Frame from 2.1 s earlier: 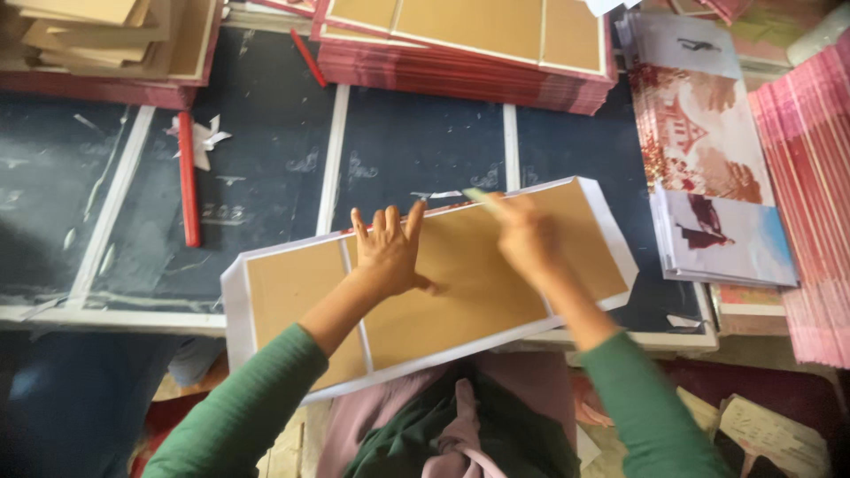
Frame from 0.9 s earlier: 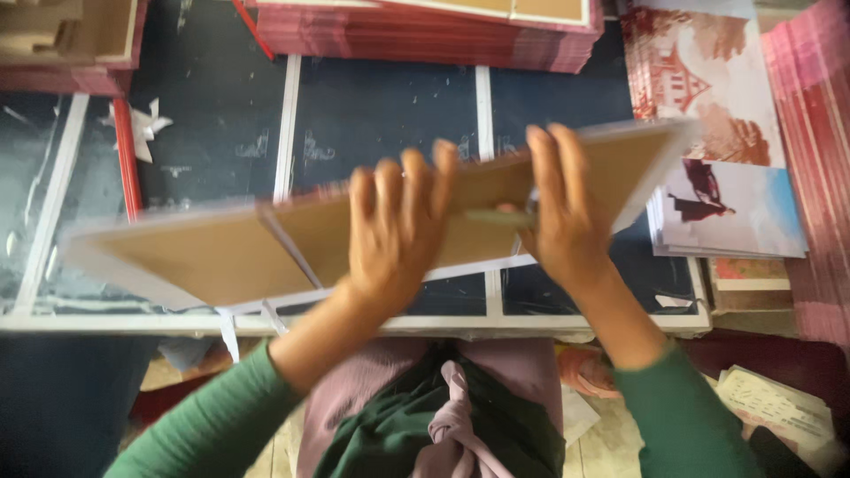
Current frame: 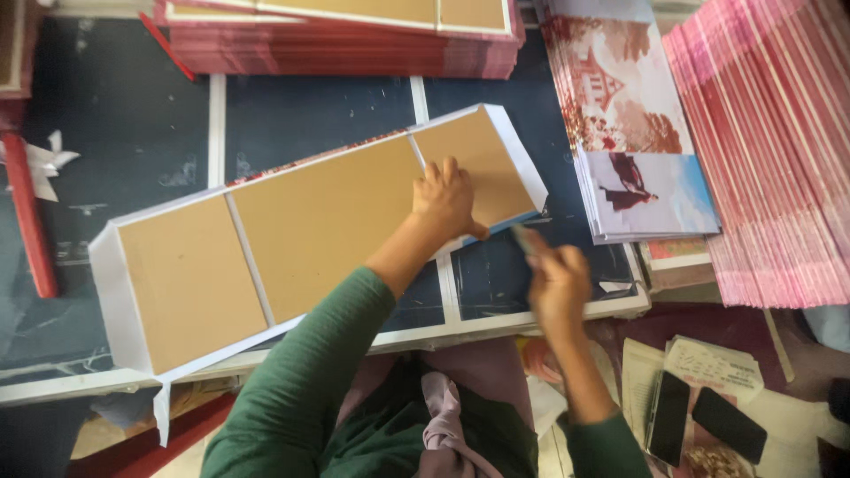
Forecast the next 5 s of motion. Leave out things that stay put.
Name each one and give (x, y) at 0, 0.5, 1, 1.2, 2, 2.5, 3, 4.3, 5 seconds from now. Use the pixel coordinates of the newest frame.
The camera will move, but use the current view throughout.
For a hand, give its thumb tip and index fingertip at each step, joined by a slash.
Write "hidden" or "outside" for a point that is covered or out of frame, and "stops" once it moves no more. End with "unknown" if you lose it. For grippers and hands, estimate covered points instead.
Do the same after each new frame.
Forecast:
pale green folding tool: (529, 246) (523, 202) (524, 205) (521, 214) (345, 314) (249, 348) (306, 293) (356, 245) (394, 274)
left hand: (487, 239)/(459, 181) (443, 268)/(424, 212) (435, 266)/(411, 213) (393, 282)/(374, 224) (304, 326)/(289, 259) (225, 360)/(213, 289) (268, 356)/(226, 264) (353, 303)/(312, 230) (336, 296)/(317, 238)
right hand: (535, 257)/(532, 235) (527, 224)/(517, 202) (529, 223)/(528, 201) (512, 237)/(510, 223) (356, 322)/(343, 300) (262, 364)/(245, 339) (319, 312)/(295, 290) (351, 296)/(357, 235) (409, 298)/(398, 271)

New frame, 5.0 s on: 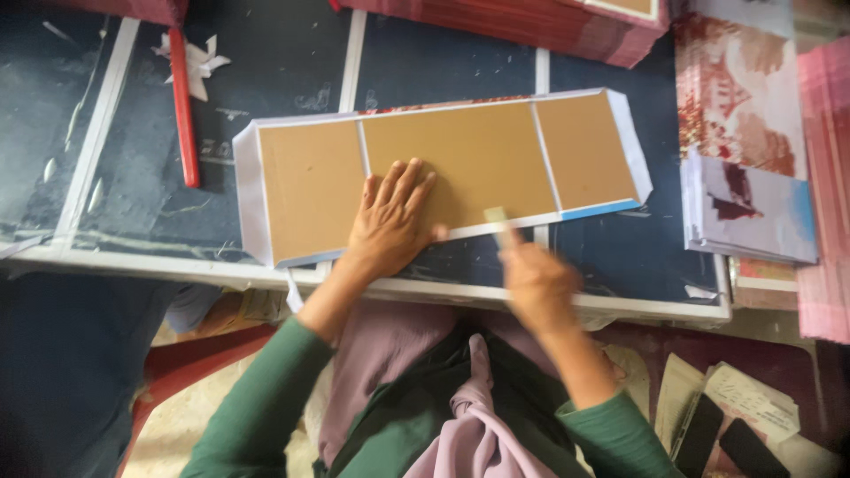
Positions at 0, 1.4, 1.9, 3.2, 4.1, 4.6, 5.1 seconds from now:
three-panel cardboard cover with printed wrap: (452, 173) (461, 169) (461, 264) (458, 253) (440, 241) (434, 252) (438, 250)
pale green folding tool: (501, 228) (433, 84) (442, 181) (342, 133) (286, 80) (301, 62) (307, 55)
left hand: (441, 238)/(432, 181) (266, 281)/(288, 272) (225, 270)/(248, 272) (309, 177)/(279, 153) (243, 163)/(251, 153) (222, 264)/(214, 258) (267, 191)/(235, 163)
right hand: (509, 254)/(507, 226) (439, 105)/(443, 89) (451, 199)/(463, 199) (349, 149)/(351, 124) (288, 126)/(291, 117) (292, 119)/(295, 107) (298, 115)/(298, 103)

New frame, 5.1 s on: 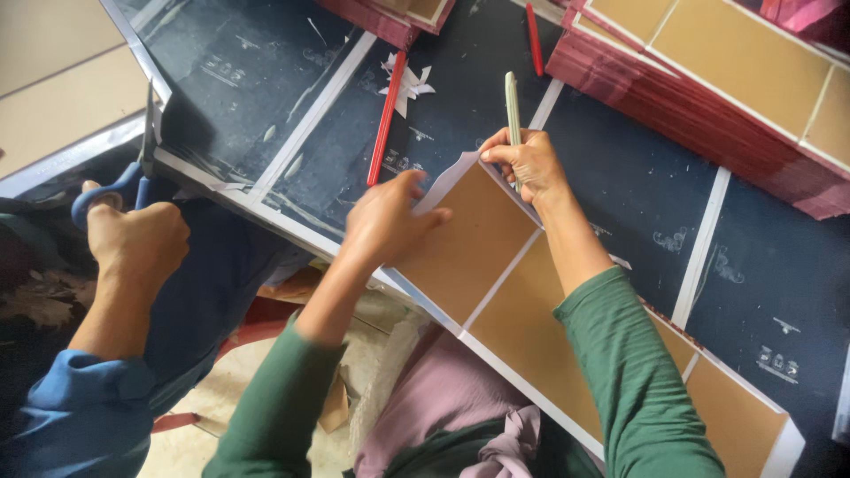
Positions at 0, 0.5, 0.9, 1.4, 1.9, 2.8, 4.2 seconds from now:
three-panel cardboard cover with printed wrap: (568, 332) (572, 342) (572, 350) (580, 359) (585, 353) (588, 349) (591, 360)
pale green folding tool: (513, 113) (480, 128) (478, 149) (501, 149) (466, 207) (413, 241) (423, 220)
left hand: (441, 220)/(419, 184) (454, 202)/(448, 189) (466, 207)/(459, 198) (496, 225)/(472, 205) (493, 255)/(468, 217) (461, 325)/(443, 299) (509, 382)/(489, 325)
right hand: (481, 159)/(484, 149) (476, 169)/(474, 153) (484, 179)/(479, 167) (512, 171)/(507, 155) (486, 212)/(468, 194) (433, 257)/(415, 239) (443, 245)/(419, 231)

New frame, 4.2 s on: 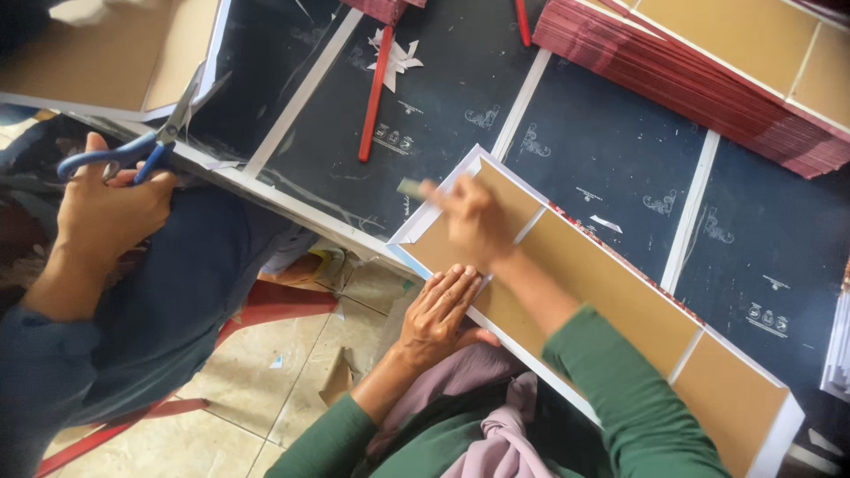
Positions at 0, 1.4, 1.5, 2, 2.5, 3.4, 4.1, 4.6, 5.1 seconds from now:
three-panel cardboard cover with printed wrap: (584, 321) (587, 315) (587, 315) (598, 320) (597, 323) (548, 271) (534, 281) (539, 280) (536, 269)
pale green folding tool: (418, 191) (548, 141) (549, 140) (551, 133) (576, 168) outside outside outside (778, 467)
left hand: (504, 342)/(483, 287) (395, 125)/(369, 92) (383, 130)/(367, 105) (483, 157)/(477, 134) (467, 157)/(456, 132) (724, 296)/(752, 248) (734, 320)/(755, 286) (732, 307)/(755, 282) (746, 372)/(793, 388)
right hand: (437, 212)/(413, 199) (566, 144)/(572, 131) (567, 142)/(572, 132) (558, 137)/(555, 129) (490, 131)/(498, 143) (770, 461)/(767, 459) (728, 463)/outside (735, 466)/(730, 475) (734, 436)/(748, 463)

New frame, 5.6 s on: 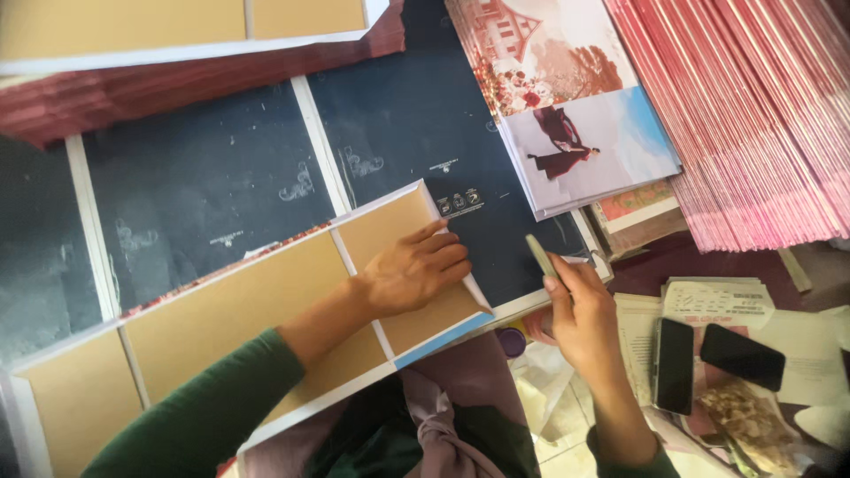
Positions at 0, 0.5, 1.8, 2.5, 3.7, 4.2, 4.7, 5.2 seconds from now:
three-panel cardboard cover with printed wrap: (252, 339) (244, 349) (257, 348) (260, 367) (261, 371) (247, 369) (249, 379) (250, 385)
pale green folding tool: (543, 260) (418, 193) (476, 177) (422, 197) (407, 212) (435, 259) (476, 329) (413, 242)
left hand: (464, 277)/(461, 267) (467, 315)/(460, 274) (412, 273)/(438, 205) (430, 260)/(410, 233) (481, 347)/(471, 296) (477, 349)/(461, 310) (396, 347)/(412, 310) (398, 351)/(415, 312)
right hand: (545, 279)/(548, 255) (447, 198)/(424, 190) (464, 238)/(463, 239) (440, 196)/(421, 190) (428, 211)/(412, 204) (457, 250)/(441, 252) (494, 316)/(469, 314) (433, 228)/(411, 230)

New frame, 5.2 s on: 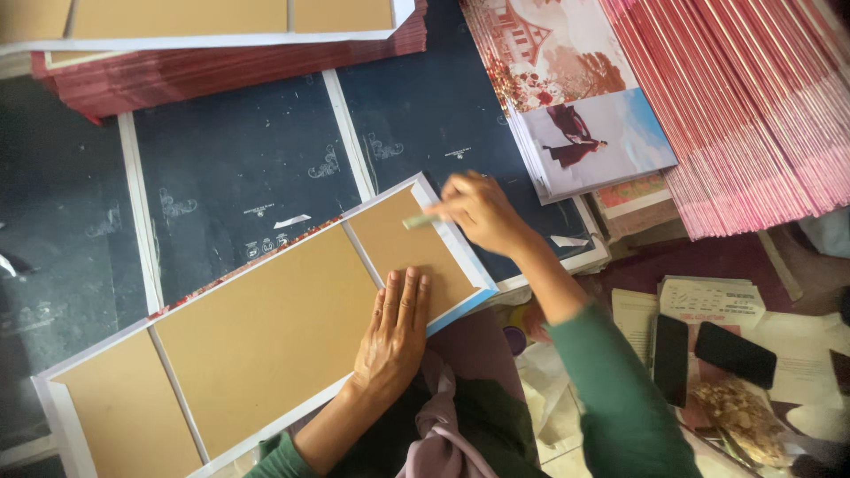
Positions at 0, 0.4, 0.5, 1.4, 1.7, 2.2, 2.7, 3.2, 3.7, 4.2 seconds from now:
three-panel cardboard cover with printed wrap: (272, 339) (249, 356) (221, 360) (266, 270) (261, 266) (264, 265) (260, 264) (266, 264) (219, 274) (193, 284)
pale green folding tool: (424, 219) (510, 252) (519, 235) (431, 161) (418, 255) (379, 276) (372, 250) (297, 209) (157, 222) (191, 322)
left hand: (408, 317)/(424, 281) (339, 377)/(349, 331) (315, 366)/(329, 332) (352, 264)/(343, 217) (349, 267)/(338, 217) (152, 313)/(109, 259) (151, 318)/(106, 268) (137, 337)/(82, 306) (90, 348)/(49, 319) (31, 373)/outside
right hand: (442, 207)/(423, 208) (526, 255)/(511, 240) (531, 244)/(520, 228) (448, 170)/(440, 164) (426, 264)/(413, 262) (384, 292)/(388, 265) (380, 265)/(378, 234) (299, 234)/(301, 211) (169, 256)/(173, 218) (209, 342)/(190, 303)

